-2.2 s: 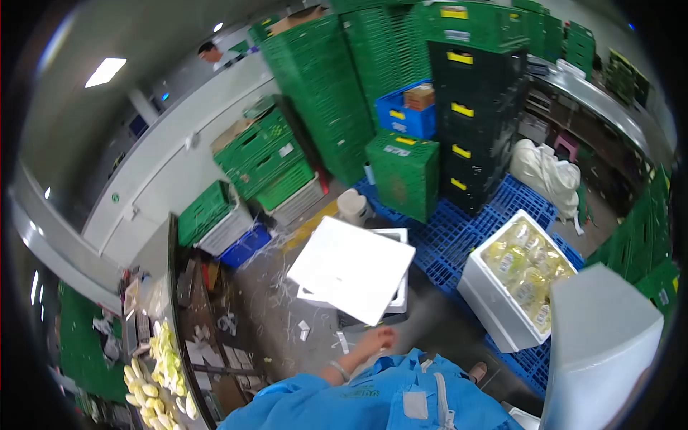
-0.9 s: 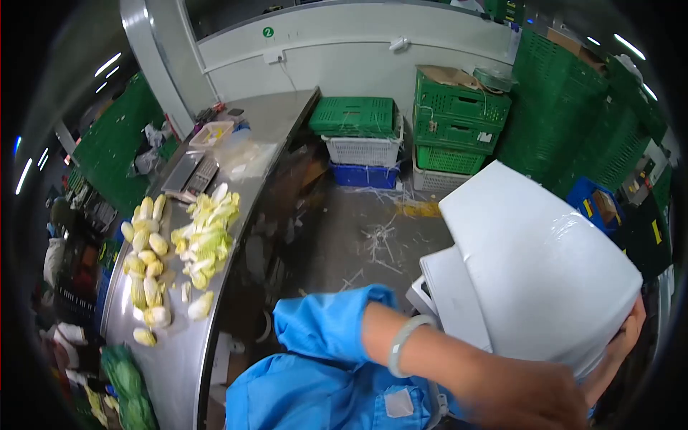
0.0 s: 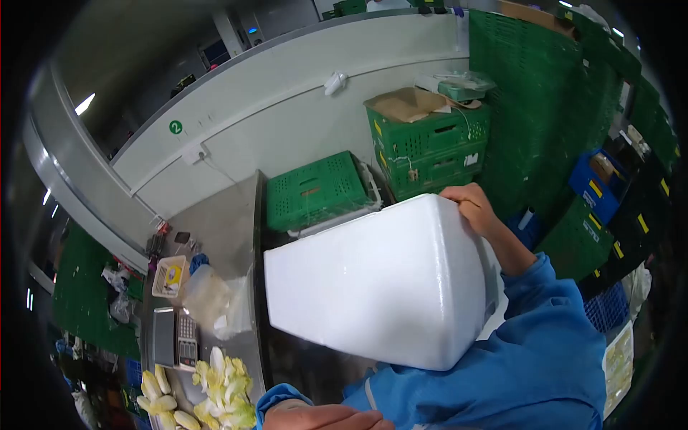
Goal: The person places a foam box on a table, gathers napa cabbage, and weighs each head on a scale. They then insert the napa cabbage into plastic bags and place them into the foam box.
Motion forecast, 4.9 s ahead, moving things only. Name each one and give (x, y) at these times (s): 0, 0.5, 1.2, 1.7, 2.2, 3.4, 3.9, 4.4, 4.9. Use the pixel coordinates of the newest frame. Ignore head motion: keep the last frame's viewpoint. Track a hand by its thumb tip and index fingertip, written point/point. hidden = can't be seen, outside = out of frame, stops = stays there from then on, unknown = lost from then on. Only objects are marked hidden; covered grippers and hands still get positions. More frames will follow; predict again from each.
white foam box: (376, 282) (305, 203) (293, 153) (298, 174) (291, 186) stops
bunch of loose cabbage leaves: (224, 389) (224, 389) (224, 389) (224, 389) (224, 389) (251, 408) (258, 424) outside outside
left hand: outside (244, 196)/(235, 173) (284, 157)/(274, 142) (306, 182)/(308, 174) (281, 287)/(266, 293) (234, 426)/outside (234, 429)/outside unknown
right hand: (461, 210)/(439, 204) (352, 127)/(338, 129) (322, 105)/(315, 108) (329, 185)/(323, 177) (281, 198)/(270, 194) (233, 389)/(216, 388) (251, 428)/(246, 428) outside outside

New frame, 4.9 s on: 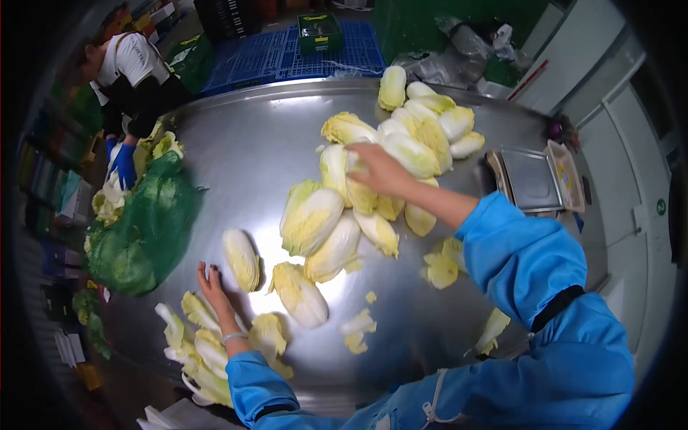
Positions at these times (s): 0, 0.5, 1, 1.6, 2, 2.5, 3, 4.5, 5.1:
napa cabbage: (349, 130) (348, 134) (407, 186) (486, 242) (542, 221) (549, 190) stops
napa cabbage: (311, 218) (319, 222) (418, 292) (472, 300) stops
napa cabbage: (300, 295) (302, 288) (382, 346) (400, 360) stops
small napa cabbage: (241, 259) (285, 209) (378, 266) (365, 259) (321, 238) stops
napa cabbage: hidden (332, 175) (353, 192) stops
translucent plastic sheet: (559, 253) (559, 253) (559, 253) (559, 253) (559, 253) (559, 253) (570, 254) (549, 286) (549, 286)
left hand: (211, 271)/(201, 264) (287, 195)/(283, 174) (397, 246)/(381, 217) (463, 230)/(474, 233) (548, 232)/(541, 227) (527, 310)/(519, 308) (544, 323)/(537, 321) (480, 405)/(481, 403) (442, 359)/(439, 360)
right hand: (349, 177)/(348, 149) (343, 139)/(344, 121) (412, 195)/(393, 168) (510, 261)/(522, 222) (559, 248)/(564, 218) (558, 219)/(567, 195) (574, 291)/(573, 286) (527, 348)/(517, 352) (535, 337)/(527, 340)

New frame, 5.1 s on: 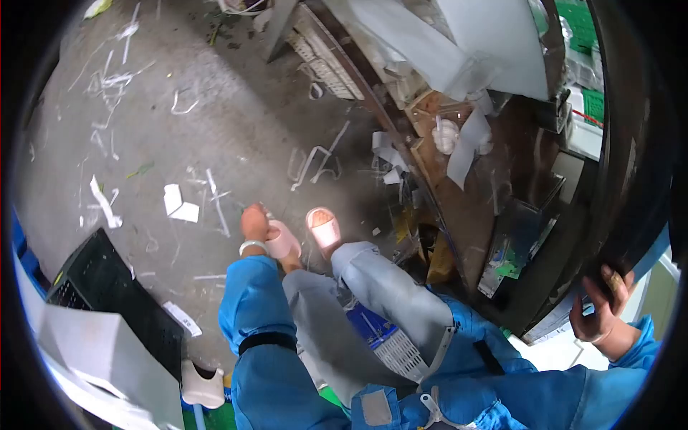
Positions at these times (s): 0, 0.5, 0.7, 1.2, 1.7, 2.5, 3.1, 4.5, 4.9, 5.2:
napa cabbage: (649, 129) (649, 129) (649, 129) (649, 129) (649, 129) (649, 129) (651, 154) (576, 344) (569, 360) (579, 358)
translucent plastic sheet: (600, 234) (600, 234) (600, 234) (600, 234) (600, 234) (602, 239) (590, 226) (564, 332) (558, 349) (571, 349)
left hand: (272, 207)/(264, 204) (427, 25)/outside (410, 38)/(409, 13) (451, 86)/(435, 83) (575, 160)/(548, 127) (631, 221)/(625, 208) (615, 197)/(608, 184) (592, 251)/(597, 244) (589, 292)/(592, 287) (593, 282)/(592, 278)
right hand: (588, 296)/(591, 281) (579, 311)/(585, 289) (579, 313)/(584, 294) (584, 311)/(587, 294) (590, 306)/(608, 282) (657, 215)/(650, 205) (659, 159)/(646, 149) (587, 338)/(576, 327) (581, 354)/(569, 340) (592, 355)/(581, 338)

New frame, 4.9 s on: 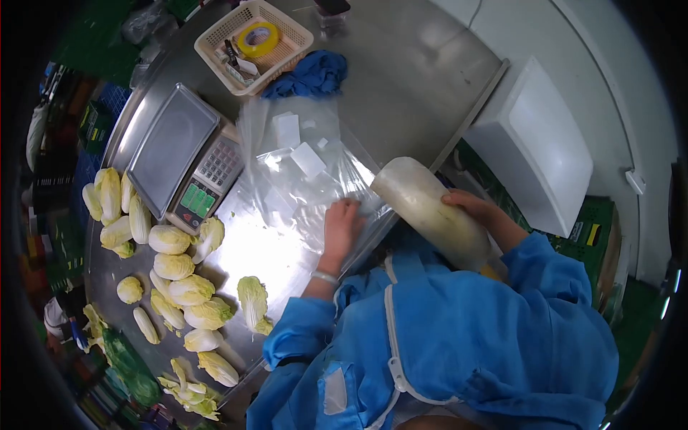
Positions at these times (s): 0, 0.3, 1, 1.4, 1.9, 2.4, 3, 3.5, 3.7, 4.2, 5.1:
napa cabbage: (441, 220) (428, 234) (378, 220) (335, 221) (302, 256) (306, 264) (339, 264) (339, 264) (339, 264) (339, 264) (332, 263)
translucent plastic sheet: (432, 213) (420, 228) (359, 209) (349, 232) (314, 237) (301, 115) stops
clear plastic bag with label: (317, 188) (319, 191) (351, 151) (329, 219) (304, 255) (300, 270) (345, 270) (350, 279) (347, 270) (345, 275) (332, 261)
left hand: (359, 215)/(355, 208) (350, 202)/(348, 200) (343, 200)/(319, 184) (347, 280)/(366, 279) (293, 302)/(310, 304) (287, 306)/(306, 303) (357, 322)/(368, 312) (363, 323)/(368, 313) (364, 326)/(366, 313) (365, 331)/(362, 324) (333, 293)/(323, 292)
right hand: (444, 201)/(426, 199) (432, 221)/(410, 218) (385, 196)/(370, 187) (346, 220)/(342, 210) (337, 311)/(335, 305) (329, 252)/(321, 243) (405, 277)/(395, 276) (410, 325)/(406, 322) (493, 235)/(489, 233) (403, 274)/(398, 268) (355, 288)/(338, 286)

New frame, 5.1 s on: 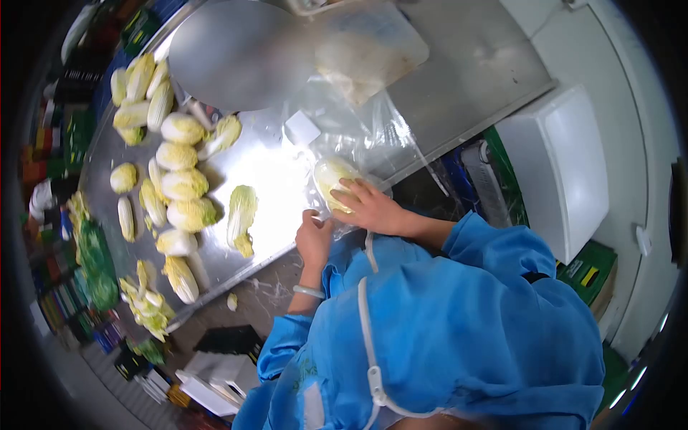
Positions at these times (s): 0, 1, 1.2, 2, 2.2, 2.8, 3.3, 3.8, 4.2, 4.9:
white foam box: (554, 172) (591, 170) (605, 134) (606, 87) (574, 79) (596, 156) (582, 153) (557, 161) stops
napa cabbage: (339, 186) (436, 114) (433, 113) (555, 53) (531, 59) (560, 125) (548, 122) (541, 122) stops
clear plastic bag with label: (339, 185) (424, 105) (422, 104) (548, 51) (526, 58) (555, 125) (543, 122) stops
left hand: (327, 221)/(317, 217) (433, 97)/(466, 105) (423, 95)/(461, 103) (575, 79)/(547, 28) (525, 110)/(542, 73) (560, 195)/(568, 190) (549, 177)/(555, 173) (555, 176)/(568, 177) (476, 144)/(486, 118) (468, 146)/(482, 124)
right hand: (353, 219)/(337, 207) (559, 203)/(568, 198) (577, 189)/(586, 183) (577, 59)/(560, 52) (541, 53)/(532, 56) (569, 123)/(563, 126) (555, 120)/(551, 124) (552, 118)/(550, 124) (539, 183)/(538, 176) (482, 187)/(483, 190)

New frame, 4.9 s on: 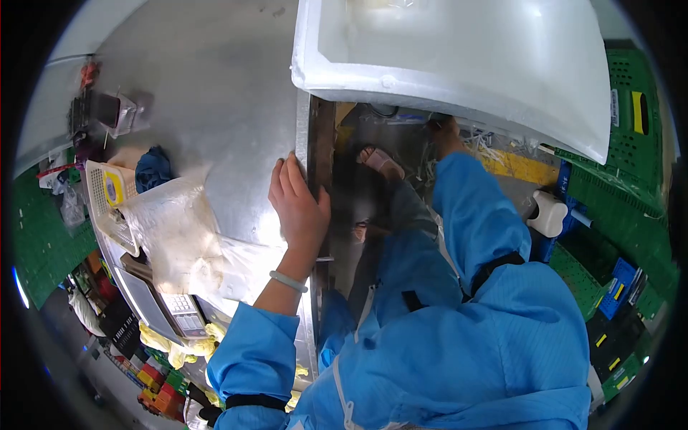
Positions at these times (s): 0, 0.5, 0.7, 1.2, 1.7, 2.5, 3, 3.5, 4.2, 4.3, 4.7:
napa cabbage: (232, 377) (232, 377) (232, 377) (232, 377) (231, 382) (223, 399) (148, 326) (146, 324) (215, 339) (227, 327) (239, 314)
napa cabbage: (218, 358) (218, 358) (218, 358) (218, 358) (218, 358) (218, 358) (217, 359) (179, 367) (154, 326) stops
translucent plastic sheet: (172, 231) (172, 231) (172, 231) (172, 231) (202, 310) (235, 331) (235, 331) (235, 331) (235, 331) (235, 331) (238, 319)
left hand: (318, 189)/(291, 155) (317, 189)/(290, 154) (314, 195)/(289, 159) (256, 315)/(237, 314) (233, 366)/(240, 381) (239, 405)/(234, 391) (213, 358)/(213, 373) (184, 384)/(180, 379) (209, 365)/(208, 362) (249, 351)/(252, 344) (241, 345)/(240, 329)
right hand: (429, 111)/(435, 108) (429, 154)/(435, 141) (431, 172)/(429, 157) (229, 309)/(215, 293) (249, 353)/(241, 344) (218, 390)/(213, 375) (159, 323)/(134, 311) (134, 315)/(119, 298) (231, 348)/(198, 327) (245, 336)/(213, 319) (219, 302)/(226, 287)

